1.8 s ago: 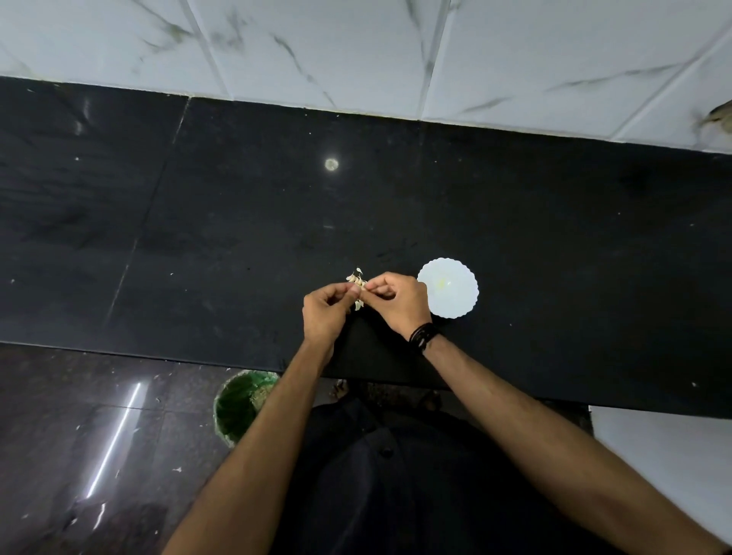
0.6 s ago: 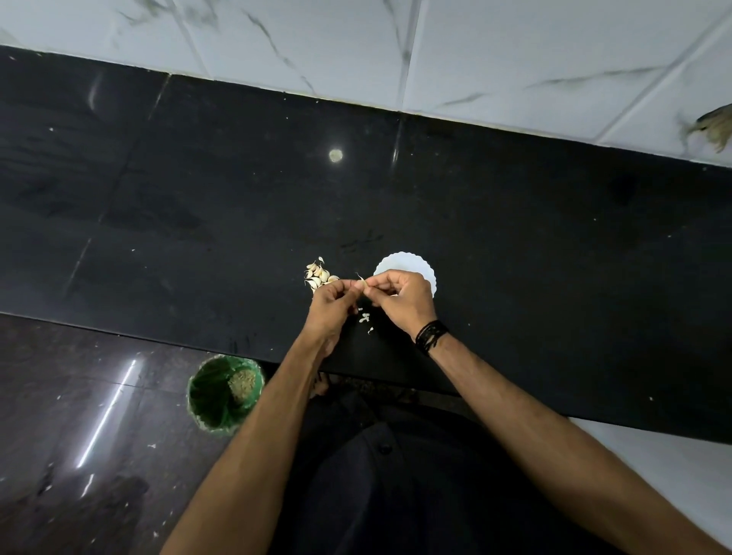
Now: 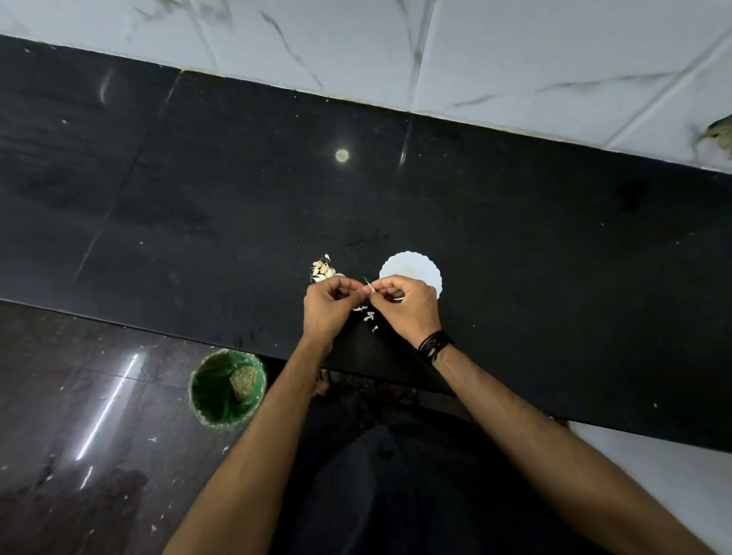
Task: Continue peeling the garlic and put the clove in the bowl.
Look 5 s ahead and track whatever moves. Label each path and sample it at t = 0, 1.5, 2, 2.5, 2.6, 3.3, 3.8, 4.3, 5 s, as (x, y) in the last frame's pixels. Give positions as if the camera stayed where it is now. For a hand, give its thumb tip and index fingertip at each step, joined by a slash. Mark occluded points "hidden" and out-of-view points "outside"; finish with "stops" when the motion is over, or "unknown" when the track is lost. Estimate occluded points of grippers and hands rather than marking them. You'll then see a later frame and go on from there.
garlic clove: (369, 288) (374, 296) (380, 298) (382, 301) (381, 301) (375, 298) (376, 302) stops
left hand: (368, 290)/(362, 291) (370, 297)/(362, 278) (373, 298)/(357, 272) (374, 300)/(352, 278) (374, 300)/(352, 279) (361, 300)/(351, 276) (363, 302)/(352, 279) (365, 301)/(351, 281) (370, 302)/(367, 278)
right hand: (371, 293)/(372, 287) (378, 297)/(376, 294) (384, 297)/(383, 290) (385, 303)/(383, 295) (384, 302)/(382, 297) (373, 300)/(376, 293) (377, 306)/(376, 298) (380, 307)/(379, 298) (376, 307)/(397, 285)

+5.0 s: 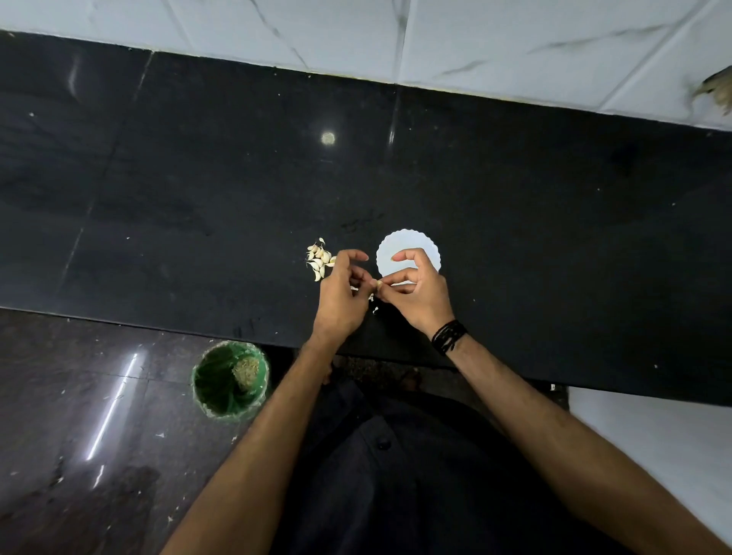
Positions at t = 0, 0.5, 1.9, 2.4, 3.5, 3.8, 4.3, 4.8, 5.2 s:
left hand: (369, 283)/(364, 259) (363, 285)/(359, 259) (367, 289)/(366, 291) stops
right hand: (375, 287)/(395, 264) (377, 286)/(404, 262) (382, 282)/(379, 287) (383, 278)/(383, 287) (382, 279)/(377, 283) (381, 280)/(380, 285) (383, 277)/(380, 280) stops

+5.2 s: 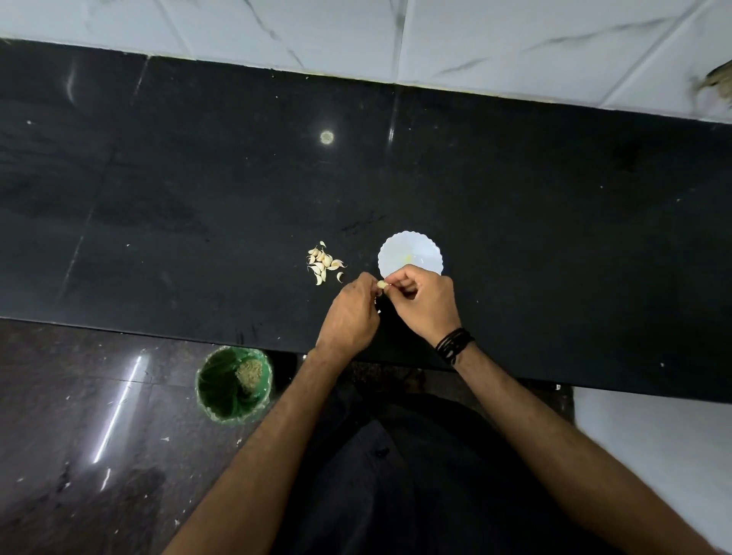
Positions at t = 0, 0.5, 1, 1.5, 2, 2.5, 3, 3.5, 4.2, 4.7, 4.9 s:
left hand: (366, 296)/(372, 296) (363, 288)/(365, 297) (368, 293)/(374, 289) (378, 287)/(380, 283) (375, 284)/(378, 283) (373, 281)/(378, 283) (368, 286)/(377, 287) (364, 281)/(367, 285) (366, 285)/(370, 294) (377, 283)/(372, 296) (377, 284)/(371, 296)
right hand: (389, 287)/(387, 283) (390, 291)/(385, 282) (391, 292)/(389, 282) (387, 289)/(388, 273) (384, 288)/(384, 278) (385, 282)/(383, 276) (387, 282)/(380, 279) (379, 281)/(375, 275) (381, 285)/(378, 281) (386, 283)/(380, 274) (386, 284)/(381, 276)

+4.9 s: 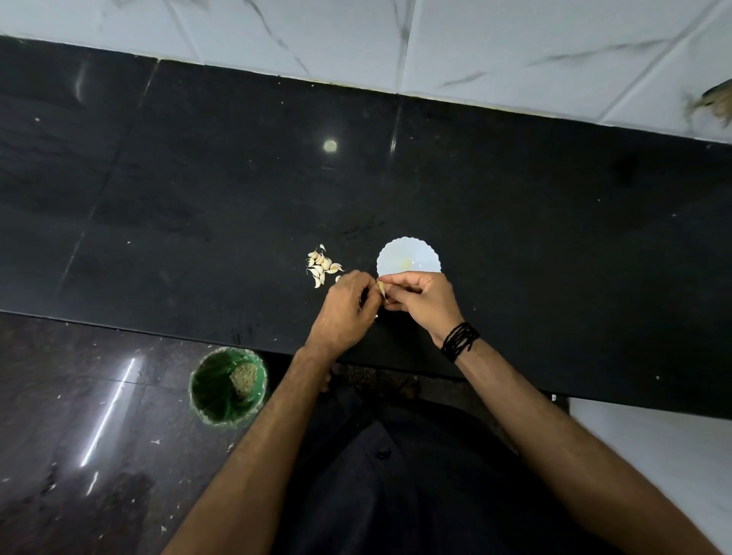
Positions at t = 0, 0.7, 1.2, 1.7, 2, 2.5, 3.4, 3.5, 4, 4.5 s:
left hand: (375, 287)/(369, 300) (370, 287)/(372, 298) (369, 289)/(359, 310) (359, 285)/(371, 289) (369, 289)/(377, 290) (366, 292)/(373, 291) (386, 287)/(390, 296) (386, 287)/(389, 296) (384, 286)/(382, 296) (375, 281)/(374, 292)

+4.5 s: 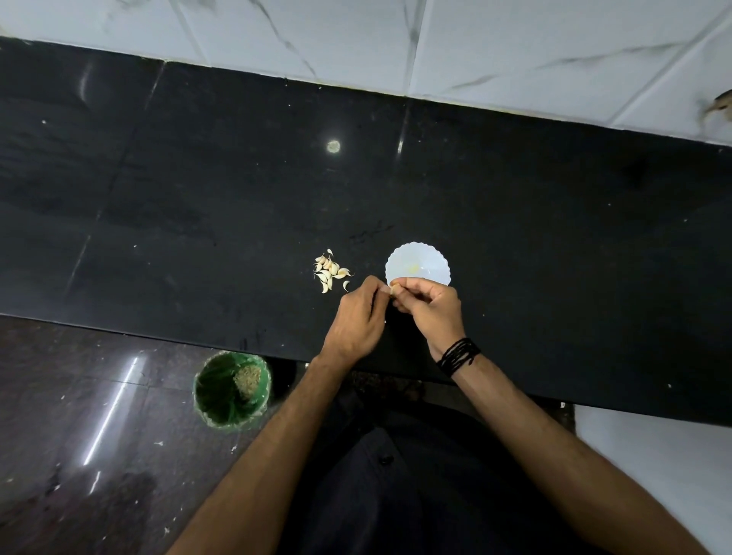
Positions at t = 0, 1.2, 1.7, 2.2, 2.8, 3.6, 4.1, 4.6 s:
left hand: (385, 288)/(384, 299) (386, 295)/(385, 290) (388, 293)/(390, 287) (393, 290)/(388, 280) (387, 281)/(391, 286) (380, 284)/(381, 295) (384, 289)/(380, 302) (384, 296)/(383, 305)
right hand: (397, 291)/(394, 283) (394, 292)/(392, 284) (399, 289)/(396, 279) (398, 288)/(394, 277) (402, 279)/(400, 271) (395, 286)/(391, 291) (395, 298)/(401, 306) (397, 301)/(396, 305)

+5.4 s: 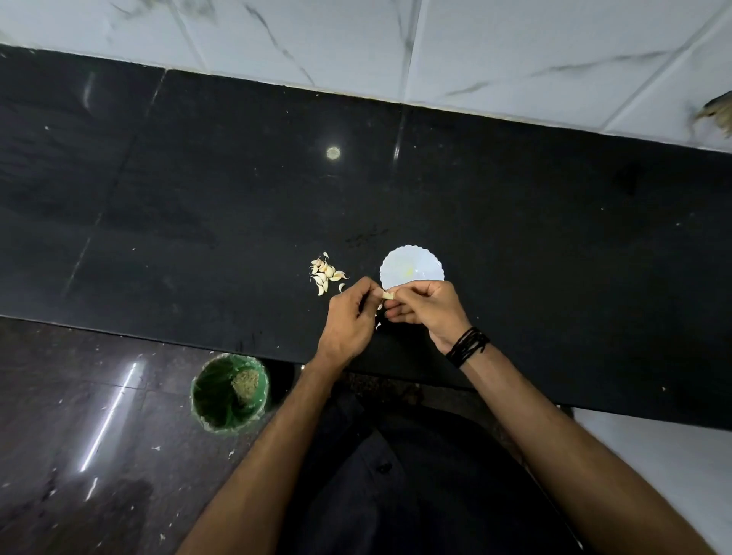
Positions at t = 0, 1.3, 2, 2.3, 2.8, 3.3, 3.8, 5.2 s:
left hand: (376, 290)/(378, 304) (379, 288)/(382, 303) (376, 293)/(383, 297) (380, 288)/(389, 300) (380, 288)/(380, 306) (378, 294)/(372, 309) (380, 290)/(379, 304) (379, 299)/(380, 286)
right hand: (395, 296)/(387, 298) (391, 294)/(388, 291) (387, 297)/(388, 291) (389, 292)/(387, 288) stops

